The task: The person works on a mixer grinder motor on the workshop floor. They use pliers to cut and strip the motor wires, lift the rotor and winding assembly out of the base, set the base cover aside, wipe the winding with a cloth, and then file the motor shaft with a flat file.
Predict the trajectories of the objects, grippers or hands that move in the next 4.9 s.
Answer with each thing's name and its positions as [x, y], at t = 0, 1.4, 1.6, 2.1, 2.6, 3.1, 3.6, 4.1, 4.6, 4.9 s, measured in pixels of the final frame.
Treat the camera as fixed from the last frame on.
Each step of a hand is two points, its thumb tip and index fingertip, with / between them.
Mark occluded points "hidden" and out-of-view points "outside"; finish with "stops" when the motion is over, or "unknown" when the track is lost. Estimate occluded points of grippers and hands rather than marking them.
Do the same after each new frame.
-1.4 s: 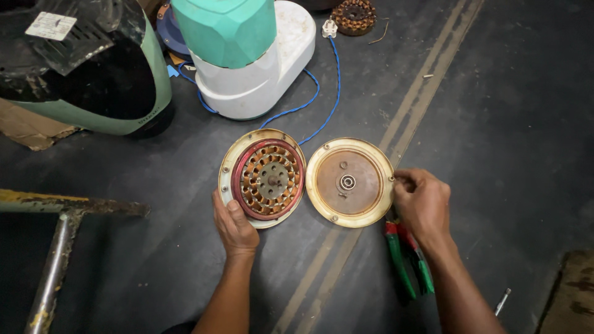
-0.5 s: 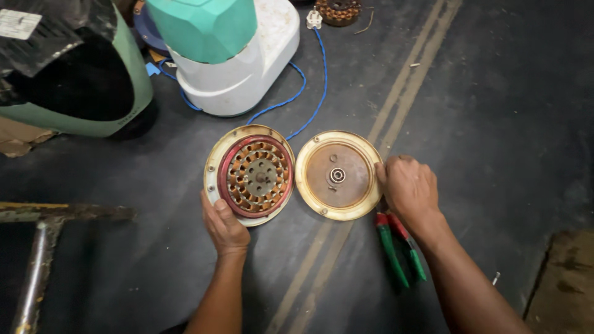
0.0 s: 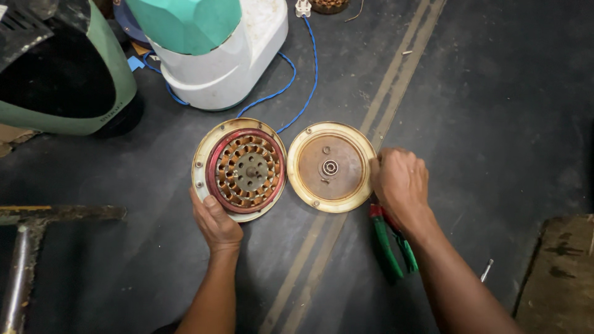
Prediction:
small metal screw: [325, 182] [325, 182] [325, 182] [325, 182] [325, 182] [325, 182] [338, 178] [350, 175] [362, 210] [360, 209]
right hand: [372, 155]/[382, 161] [368, 185]/[382, 180] [366, 186]/[377, 188] [341, 203]/[352, 200] [325, 210]/[335, 208] [308, 204]/[317, 195] [333, 165]/[333, 157] [365, 179]/[362, 167] [374, 211]/[369, 200] [374, 211]/[365, 200]

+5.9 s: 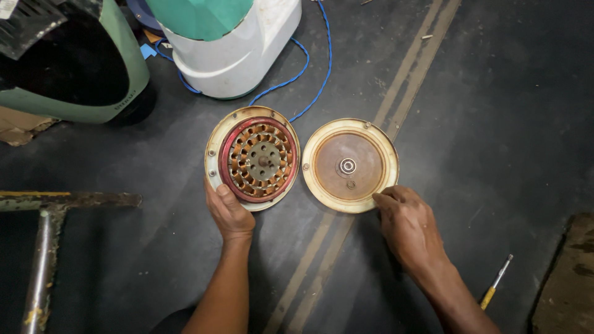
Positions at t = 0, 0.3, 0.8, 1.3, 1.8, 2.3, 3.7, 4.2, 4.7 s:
right hand: [384, 206]/[375, 194] [372, 202]/[381, 202] [374, 202]/[383, 202] [372, 206]/[374, 195] [369, 205]/[381, 200] [368, 209]/[387, 193] [375, 198]/[388, 203] [377, 203]/[395, 186] [380, 200]/[384, 192]

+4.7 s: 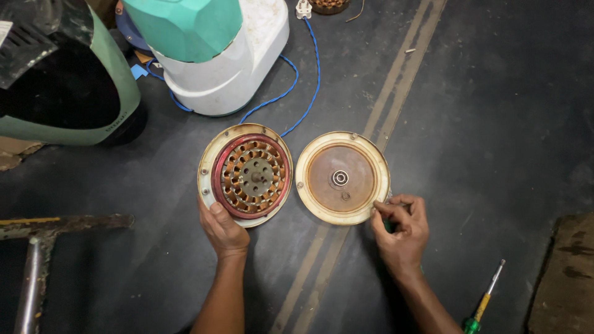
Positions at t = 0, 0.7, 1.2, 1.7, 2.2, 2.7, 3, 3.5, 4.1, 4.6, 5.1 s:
round cream motor cover with bearing: [343, 177] [342, 177] [342, 178] [339, 179] [337, 181] [338, 180] [339, 179] [339, 178] [339, 178] [338, 179] [358, 163]
small metal screw: [374, 208] [329, 198] [289, 189] [289, 189] [289, 189] [289, 189] [289, 189] [289, 189] [289, 189] hidden hidden
right hand: [373, 210]/[378, 201] [365, 205]/[365, 185] [318, 221]/[319, 212] [374, 210]/[379, 191] [337, 228]/[343, 223] [362, 213]/[373, 214] [374, 193]/[386, 195] [330, 200]/[322, 180] [325, 200]/[327, 178] [318, 221]/[323, 215] [366, 211]/[366, 196]

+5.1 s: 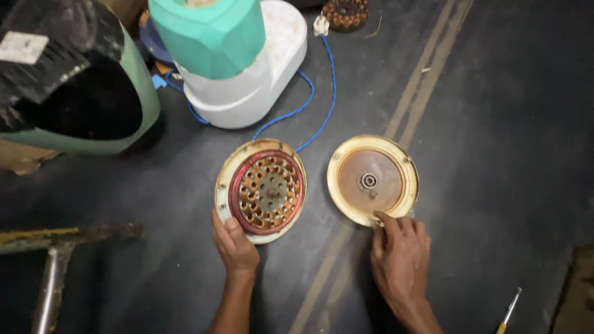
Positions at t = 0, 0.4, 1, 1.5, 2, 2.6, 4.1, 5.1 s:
motor winding assembly with red ring in cream housing: [261, 191] [270, 183] [278, 172] [276, 173] [266, 182] hidden hidden hidden
round cream motor cover with bearing: [372, 181] [370, 182] [370, 181] [372, 168] [346, 129] [347, 120] stops
left hand: [231, 216]/[228, 200] [241, 188]/[218, 180] [248, 175]/[256, 167] [247, 177]/[249, 166] [241, 179]/[231, 166] [308, 71]/[304, 62] outside outside
right hand: [377, 229]/[378, 214] [361, 242]/[379, 203] [363, 225]/[369, 201] [368, 202]/[399, 170] [364, 168]/[384, 139] [483, 114]/[519, 114] unknown

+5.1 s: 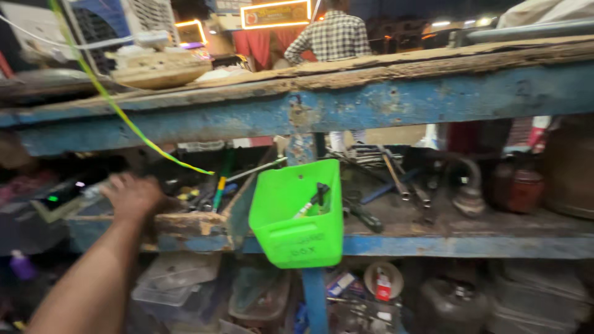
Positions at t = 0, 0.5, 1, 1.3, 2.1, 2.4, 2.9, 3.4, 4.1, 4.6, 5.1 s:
stained white cloth: [543, 13] [543, 13] [543, 13] outside outside hidden hidden hidden hidden hidden hidden
left hand: [182, 195]/[153, 182] [145, 168]/[146, 178] [54, 208]/[67, 215] [139, 257]/[157, 260] unknown

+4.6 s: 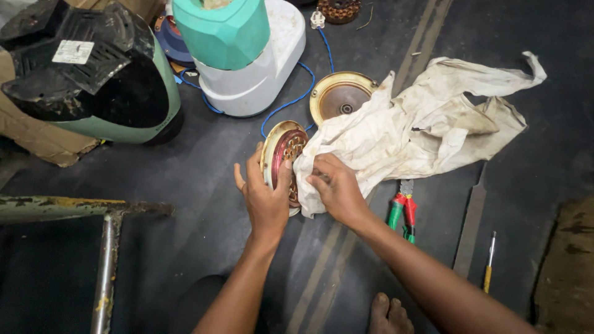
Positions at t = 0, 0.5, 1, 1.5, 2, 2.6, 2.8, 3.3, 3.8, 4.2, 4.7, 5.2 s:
motor winding assembly with red ring in cream housing: [286, 167] [284, 165] [291, 155] [299, 151] [290, 163] [290, 163] [287, 156] [292, 156] [290, 155] [293, 154] stops
stained white cloth: [413, 130] [412, 129] [410, 137] [410, 142] [406, 138] [402, 146] [396, 153] [403, 153] [400, 154] [398, 154] [402, 153] [402, 156]
left hand: [289, 164]/[265, 146] [285, 162]/[262, 149] [297, 159]/[271, 143] [306, 154]/[279, 134] [290, 155]/[264, 140] [292, 156]/[268, 142] [292, 157]/[267, 140] [298, 160]/[271, 142] [293, 158]/[266, 139] [296, 160]/[271, 140] [300, 162]/[279, 140] [295, 159]/[271, 142]
right hand: [309, 180]/[306, 170] [300, 175]/[305, 173] [308, 157]/[311, 169] [315, 145]/[302, 158] [361, 153]/[349, 147] [351, 169]/[340, 161] [317, 174]/[311, 161] [308, 168]/[310, 164] [312, 165]/[313, 168] [309, 174]/[314, 166] [321, 166]/[318, 176] [330, 169]/[328, 159]

